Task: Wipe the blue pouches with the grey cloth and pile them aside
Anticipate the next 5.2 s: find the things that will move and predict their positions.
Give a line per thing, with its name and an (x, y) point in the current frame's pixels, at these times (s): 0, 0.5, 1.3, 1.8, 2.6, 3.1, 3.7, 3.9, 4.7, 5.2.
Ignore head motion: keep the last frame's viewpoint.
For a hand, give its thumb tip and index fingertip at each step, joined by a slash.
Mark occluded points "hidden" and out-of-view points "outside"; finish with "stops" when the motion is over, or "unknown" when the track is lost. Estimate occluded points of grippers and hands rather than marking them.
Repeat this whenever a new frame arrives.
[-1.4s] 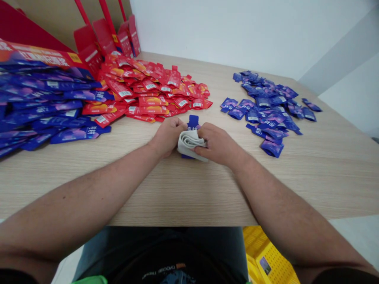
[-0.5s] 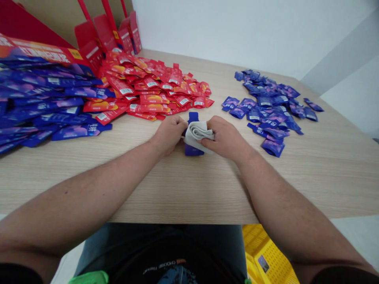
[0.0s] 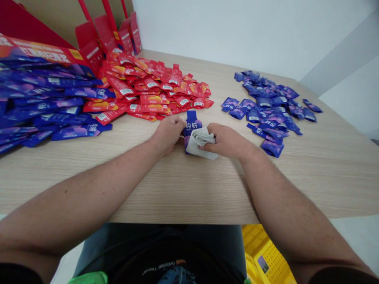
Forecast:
folded grey cloth: (200, 143) (199, 149) (214, 122) (204, 124) (199, 132) (192, 141) (211, 119) (214, 118) (213, 123) (210, 127)
blue pouch: (192, 129) (190, 134) (195, 133) (189, 135) (192, 143) (191, 120) (198, 140) (198, 144) (126, 83) hidden
left hand: (188, 123)/(184, 125) (188, 124)/(184, 126) (193, 119)/(187, 124) (195, 119)/(194, 121) (192, 125)/(187, 127) (187, 122)/(184, 124) (194, 125)/(189, 128) (198, 128)/(190, 131) (114, 68)/(112, 75) (73, 64)/(76, 75)
right hand: (203, 143)/(203, 138) (201, 151)/(198, 145) (206, 123)/(204, 118) (200, 124)/(201, 116) (197, 139)/(200, 133) (194, 147)/(194, 139) (205, 126)/(208, 119) (207, 124)/(209, 117) (209, 123)/(212, 119) (206, 126)/(208, 124)

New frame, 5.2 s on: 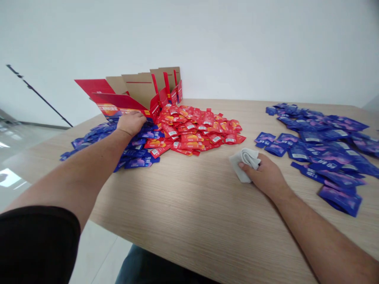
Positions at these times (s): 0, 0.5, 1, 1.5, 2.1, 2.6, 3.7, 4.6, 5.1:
folded grey cloth: (245, 163) (238, 162) (233, 165) (229, 168) (228, 166) (217, 188) (228, 172) (228, 176) (238, 164)
blue pouch: (265, 140) (265, 140) (265, 140) (269, 136) (265, 132) (222, 156) (222, 185) (221, 191) (226, 188)
left hand: (147, 120)/(146, 125) (171, 129)/(171, 128) (259, 144)/(257, 144) (259, 148)/(259, 142) (261, 131)/(257, 130) (216, 141)/(215, 144) (224, 166)/(216, 166) (223, 172)/(216, 171) (223, 174)/(215, 173)
right hand: (241, 163)/(243, 159) (237, 162)/(239, 157) (233, 162)/(235, 157) (229, 165)/(232, 161) (229, 165)/(232, 161) (217, 193)/(217, 179) (225, 171)/(228, 166) (228, 173)/(232, 171) (234, 167)/(237, 163)

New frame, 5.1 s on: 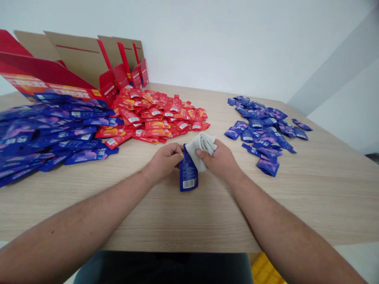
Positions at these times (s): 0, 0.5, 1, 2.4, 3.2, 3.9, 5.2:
folded grey cloth: (201, 148) (201, 150) (196, 155) (192, 163) (199, 151) (210, 143) (205, 150)
blue pouch: (188, 171) (190, 178) (187, 167) (182, 151) (191, 172) (188, 160) hidden
left hand: (186, 158)/(179, 159) (188, 163)/(182, 163) (184, 154)/(179, 153) (179, 149)/(175, 149) (187, 158)/(183, 157) (182, 150)/(177, 150) unknown
right hand: (197, 151)/(200, 147) (197, 151)/(200, 147) (190, 162)/(195, 159) (191, 166)/(196, 162) (197, 152)/(205, 151) (207, 143)/(209, 140) (203, 149)/(206, 149)

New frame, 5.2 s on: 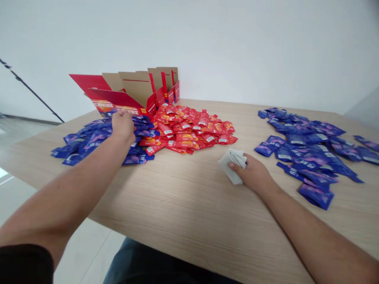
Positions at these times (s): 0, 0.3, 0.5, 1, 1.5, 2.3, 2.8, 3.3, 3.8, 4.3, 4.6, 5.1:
folded grey cloth: (232, 164) (228, 166) (225, 166) (219, 174) (222, 183) (215, 237) (218, 232) (237, 193) (239, 170) (233, 163) (232, 164) (234, 162)
blue pouch: (265, 148) (265, 148) (265, 148) (265, 148) (255, 158) (234, 179) (212, 183) (207, 169) (218, 176) (218, 187) (218, 188) (219, 183)
blue pouch: (275, 142) (275, 142) (275, 142) (275, 142) (281, 140) (277, 192) stops
right hand: (230, 163)/(233, 163) (227, 164)/(230, 164) (224, 164)/(227, 164) (217, 172)/(221, 166) (217, 168)/(212, 155) (216, 242)/(211, 228) (220, 243)/(219, 229) (235, 199)/(229, 192) (233, 170)/(232, 167) (229, 165)/(235, 164) stops

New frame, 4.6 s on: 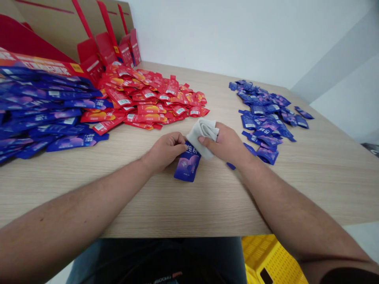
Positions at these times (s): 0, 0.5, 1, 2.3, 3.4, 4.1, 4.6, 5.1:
folded grey cloth: (202, 136) (204, 133) (201, 136) (197, 148) (197, 140) (201, 133) (196, 139) (189, 151)
blue pouch: (188, 163) (189, 157) (191, 153) (184, 147) (175, 147) (187, 143) (187, 160) (187, 132)
left hand: (189, 148)/(182, 147) (188, 146)/(182, 144) (187, 143)/(182, 141) (182, 139)/(176, 136) (187, 137)/(189, 137) (184, 132)/(183, 135) (190, 144)/(183, 146) (183, 136)/(178, 139)
right hand: (199, 137)/(203, 135) (199, 138)/(203, 135) (198, 140)/(203, 139) (194, 154)/(199, 147) (192, 145)/(194, 138) (197, 134)/(200, 127) (196, 139)/(201, 134) (188, 158)/(191, 152)

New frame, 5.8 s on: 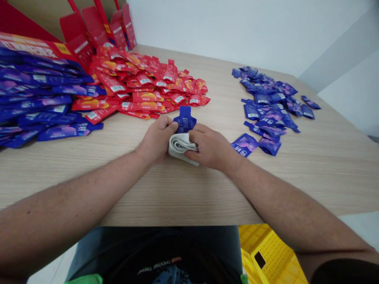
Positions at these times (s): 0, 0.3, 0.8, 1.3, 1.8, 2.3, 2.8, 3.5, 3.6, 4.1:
folded grey cloth: (182, 148) (185, 153) (205, 120) (214, 118) (209, 123) (208, 123) (242, 98) (245, 94) (243, 95) (206, 139)
blue pouch: (185, 124) (184, 127) (187, 150) (182, 135) (70, 51) (77, 66) hidden hidden hidden hidden
blue pouch: (244, 145) (244, 145) (244, 145) (244, 145) (244, 145) (244, 145) (244, 145) (263, 149) (255, 153) (200, 138)
left hand: (180, 125)/(175, 127) (179, 123)/(174, 127) (189, 135)/(180, 138) (177, 122)/(169, 128) (65, 54)/(62, 62) (80, 64)/(85, 66) (213, 144)/(217, 141) (230, 154)/(230, 142) (218, 155)/(221, 145) (197, 138)/(188, 125)
right hand: (186, 149)/(188, 142) (186, 152)/(189, 146) (199, 125)/(203, 119) (210, 118)/(212, 116) (206, 122)/(211, 125) (205, 123)/(210, 124) (239, 99)/(240, 96) (243, 94)/(244, 89) (241, 95)/(241, 90) (204, 143)/(200, 137)

